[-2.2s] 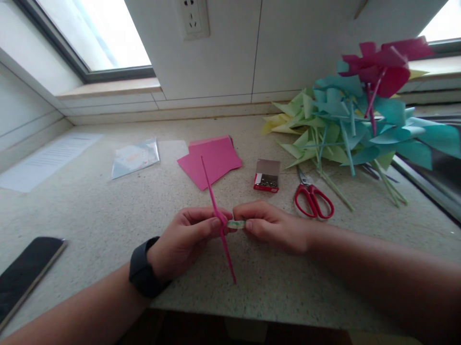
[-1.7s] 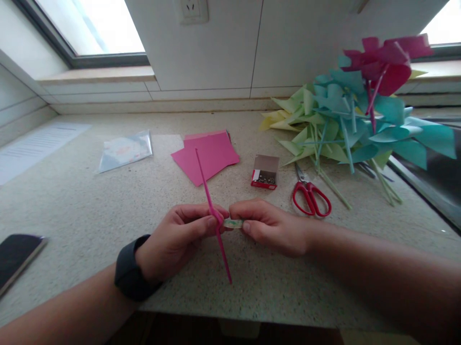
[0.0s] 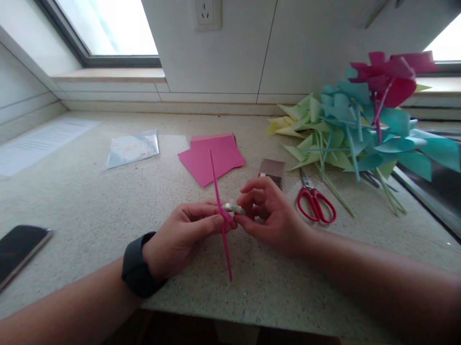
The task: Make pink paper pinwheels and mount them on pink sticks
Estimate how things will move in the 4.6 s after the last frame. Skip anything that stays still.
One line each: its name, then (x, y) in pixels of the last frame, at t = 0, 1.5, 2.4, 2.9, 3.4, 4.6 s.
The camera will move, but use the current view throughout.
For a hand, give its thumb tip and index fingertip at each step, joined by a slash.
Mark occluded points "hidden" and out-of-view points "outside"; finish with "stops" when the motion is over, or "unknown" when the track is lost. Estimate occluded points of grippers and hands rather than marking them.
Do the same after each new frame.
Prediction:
small roll of clear tape: (233, 208) (239, 219) (238, 219) (239, 219) stops
left hand: (228, 219)/(234, 219) (227, 229)/(234, 227) (225, 230)/(233, 228) stops
right hand: (234, 220)/(241, 198) (248, 231)/(252, 231) (250, 225)/(248, 226) (249, 226)/(249, 227) (251, 230)/(253, 230) (252, 226)/(252, 227)

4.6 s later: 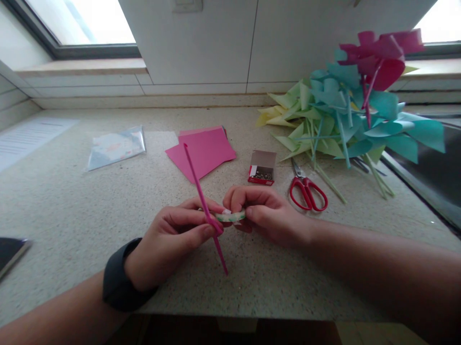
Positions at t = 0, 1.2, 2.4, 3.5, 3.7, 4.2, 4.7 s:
pink rolled paper stick: (207, 211) (201, 210) (200, 205) (200, 219) stops
small roll of clear tape: (230, 217) (231, 220) (226, 210) (221, 206) stops
left hand: (215, 227)/(222, 227) (212, 228)/(215, 225) (208, 217)/(211, 214) (204, 210)/(218, 210) (204, 211)/(218, 210) (204, 213)/(217, 211) (204, 208)/(215, 209)
right hand: (242, 220)/(242, 221) (240, 219)/(240, 221) (232, 209)/(234, 208) (229, 216)/(237, 211) (229, 217)/(236, 210) (228, 215)/(236, 209) (227, 215)/(237, 214)

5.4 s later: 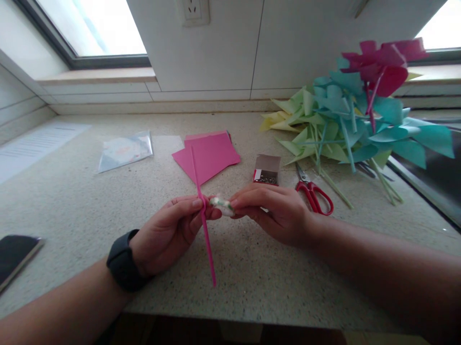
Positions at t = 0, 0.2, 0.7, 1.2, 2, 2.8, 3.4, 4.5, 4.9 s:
pink rolled paper stick: (203, 215) (204, 216) (199, 212) (202, 218) (209, 208) (212, 206) stops
left hand: (205, 200)/(213, 201) (206, 200)/(213, 201) (200, 196)/(205, 195) (202, 203)/(211, 201) (215, 201)/(219, 202) (217, 207)/(223, 207) (216, 205)/(222, 207) (220, 210)/(224, 210) (221, 210)/(224, 214)
right hand: (241, 211)/(232, 209) (241, 213)/(234, 214) (245, 209)/(242, 213) (228, 226)/(229, 210) (241, 205)/(227, 205) (237, 212)/(220, 207) (240, 208)/(225, 207) (237, 217)/(225, 212) (234, 220)/(225, 217)

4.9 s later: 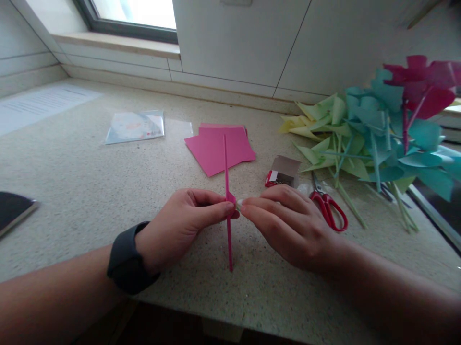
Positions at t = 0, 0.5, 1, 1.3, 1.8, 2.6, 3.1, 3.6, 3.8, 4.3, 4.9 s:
pink rolled paper stick: (228, 202) (226, 206) (224, 207) (226, 209) (227, 212) (233, 205) (235, 205) (240, 207) (239, 208) (239, 211) (242, 211)
small roll of clear tape: (240, 205) (239, 207) (242, 207) (260, 210) (261, 208) (266, 203) (263, 204) (262, 206) (262, 208) (263, 204) (264, 204)
left hand: (238, 207)/(238, 211) (237, 209)/(236, 213) (236, 207)/(237, 214) (239, 210)/(239, 217) (240, 214)/(238, 220) (240, 206)/(243, 203) (241, 211)/(248, 195) (248, 212)/(260, 197) (251, 220)/(264, 206) (250, 218)/(248, 198) (250, 219)/(251, 192)
right hand: (252, 219)/(242, 214) (254, 226)/(240, 220) (255, 214)/(245, 212) (250, 215)/(246, 207) (239, 210)/(237, 215) (245, 203)/(246, 208) (241, 203)/(243, 209) (241, 206)/(243, 212) (240, 208)/(242, 213) (242, 205)/(243, 212) (241, 203)/(237, 203)

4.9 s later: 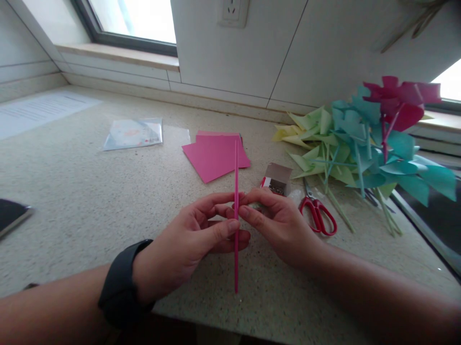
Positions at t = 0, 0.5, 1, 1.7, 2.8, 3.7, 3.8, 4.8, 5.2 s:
pink rolled paper stick: (236, 216) (239, 210) (236, 210) (240, 219) (246, 224) (245, 233) (245, 234) (250, 330) outside
left hand: (244, 224)/(245, 198) (245, 230)/(236, 205) (249, 228)/(246, 226) (247, 228)/(251, 232) (254, 239)/(257, 243) (247, 234)/(257, 252) (248, 235)/(259, 252) outside/(264, 327) outside
right hand: (236, 209)/(232, 209) (236, 211)/(237, 218) (240, 207)/(235, 213) (239, 209)/(239, 221) (249, 215)/(243, 224) (247, 218)/(234, 226) (248, 219)/(238, 229) (267, 305)/(267, 301) outside

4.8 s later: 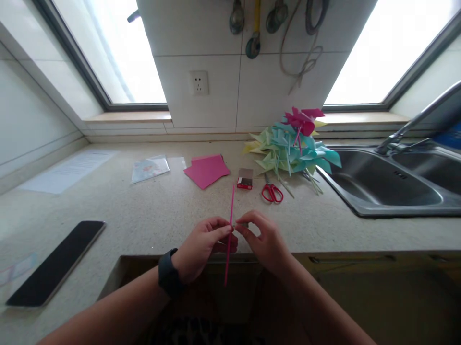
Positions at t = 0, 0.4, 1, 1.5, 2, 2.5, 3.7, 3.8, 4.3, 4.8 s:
pink rolled paper stick: (230, 233) (231, 251) (223, 238) (218, 239) (212, 239) (210, 233) (211, 228) (210, 229) (203, 221) (193, 212)
small roll of clear tape: hidden hidden hidden (227, 239) (220, 242) (217, 236) (213, 236) (210, 238) (210, 224) (198, 215)
red-handled scissors: (270, 190) (270, 190) (270, 190) (270, 190) (275, 192) hidden (245, 227) (244, 227) (247, 226) (242, 219)
left hand: (237, 226)/(235, 232) (236, 238)/(236, 244) (229, 232)/(226, 242) (226, 234)/(221, 242) (219, 236)/(214, 245) (215, 231)/(211, 242) (213, 227)/(208, 241) (213, 228)/(208, 241) (208, 226)/(203, 228) (196, 217)/(193, 210)
right hand: (237, 226)/(237, 226) (237, 239)/(235, 239) (231, 236)/(229, 235) (255, 207)/(252, 206) (273, 196)/(277, 193) unknown

